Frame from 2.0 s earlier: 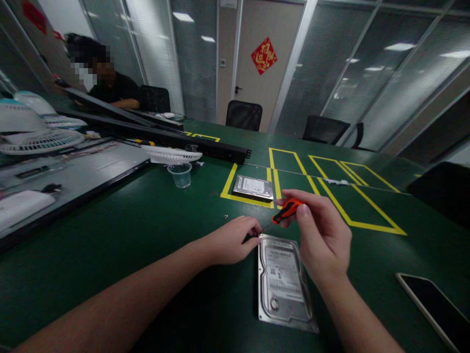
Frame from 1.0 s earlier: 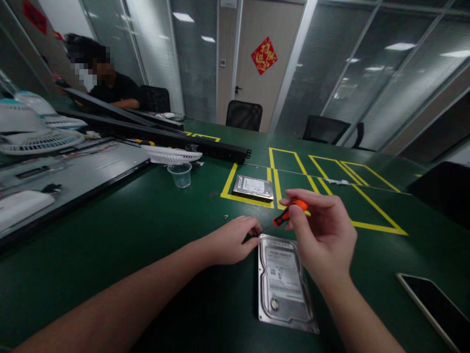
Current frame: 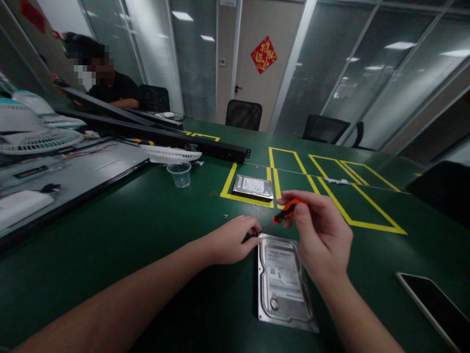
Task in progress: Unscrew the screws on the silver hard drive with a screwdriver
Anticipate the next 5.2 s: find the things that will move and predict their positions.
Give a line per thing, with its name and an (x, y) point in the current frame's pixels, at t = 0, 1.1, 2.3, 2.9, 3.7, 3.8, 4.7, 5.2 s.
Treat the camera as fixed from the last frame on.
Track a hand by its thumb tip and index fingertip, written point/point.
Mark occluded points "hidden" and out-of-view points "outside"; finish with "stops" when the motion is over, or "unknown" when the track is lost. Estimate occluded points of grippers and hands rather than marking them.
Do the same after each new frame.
right hand: (296, 206)/(290, 196) (292, 204)/(295, 195) (294, 206)/(295, 196) (290, 206)/(294, 197) (284, 210)/(287, 197) (295, 207)/(287, 192) (287, 206)/(291, 196) (291, 206)/(289, 193)

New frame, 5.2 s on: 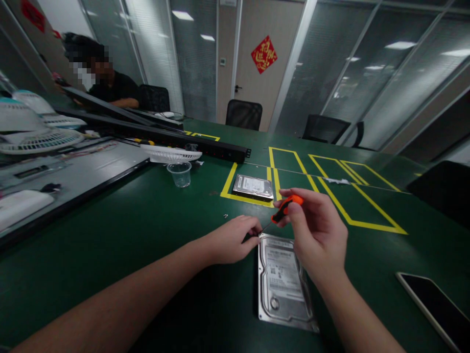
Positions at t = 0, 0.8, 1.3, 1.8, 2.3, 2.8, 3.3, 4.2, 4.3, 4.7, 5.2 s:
right hand: (291, 206)/(290, 193) (285, 209)/(287, 190) (287, 206)/(295, 197) (293, 205)/(294, 194) (299, 204)/(292, 190) (302, 205)/(289, 190) (293, 206)/(295, 192) (295, 204)/(291, 194) (289, 205)/(296, 199) (303, 205)/(290, 192) (294, 207)/(296, 192)

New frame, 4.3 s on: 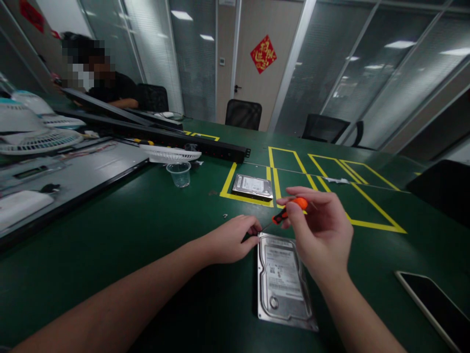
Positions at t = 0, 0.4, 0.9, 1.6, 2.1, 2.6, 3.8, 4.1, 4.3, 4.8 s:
right hand: (287, 204)/(294, 198) (302, 203)/(288, 191) (292, 206)/(295, 191) (299, 204)/(288, 186) (285, 208)/(292, 193) (289, 206)/(293, 190) (291, 207)/(286, 189) (284, 209)/(289, 191) (291, 207)/(289, 189) (292, 208)/(286, 188)

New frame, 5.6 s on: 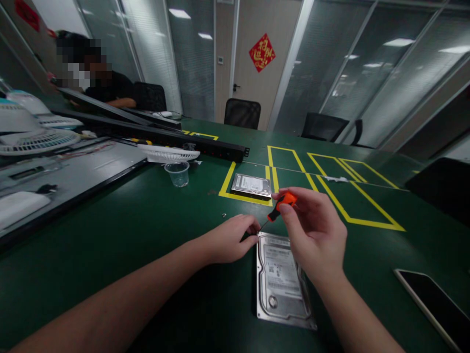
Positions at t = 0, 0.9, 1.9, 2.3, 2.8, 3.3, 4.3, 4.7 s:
right hand: (282, 209)/(287, 191) (290, 206)/(284, 187) (291, 206)/(285, 187) (285, 207)/(285, 189) (287, 208)/(285, 188) (282, 209)/(285, 188) (292, 206)/(286, 185) (285, 209)/(284, 188)

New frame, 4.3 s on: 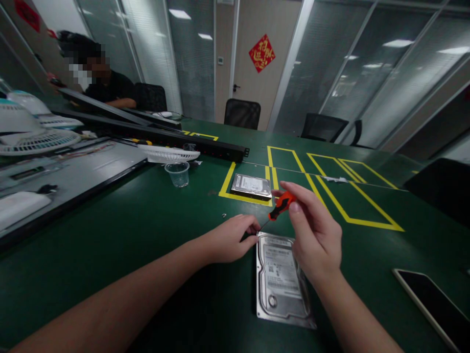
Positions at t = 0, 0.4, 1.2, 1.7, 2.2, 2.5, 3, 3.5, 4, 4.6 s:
right hand: (292, 207)/(285, 186) (285, 209)/(283, 188) (291, 207)/(286, 187) (283, 208)/(288, 193) (285, 207)/(288, 192) (289, 207)/(286, 189) (292, 206)/(287, 188) (288, 207)/(286, 187) (281, 208)/(285, 190) (290, 206)/(284, 190)

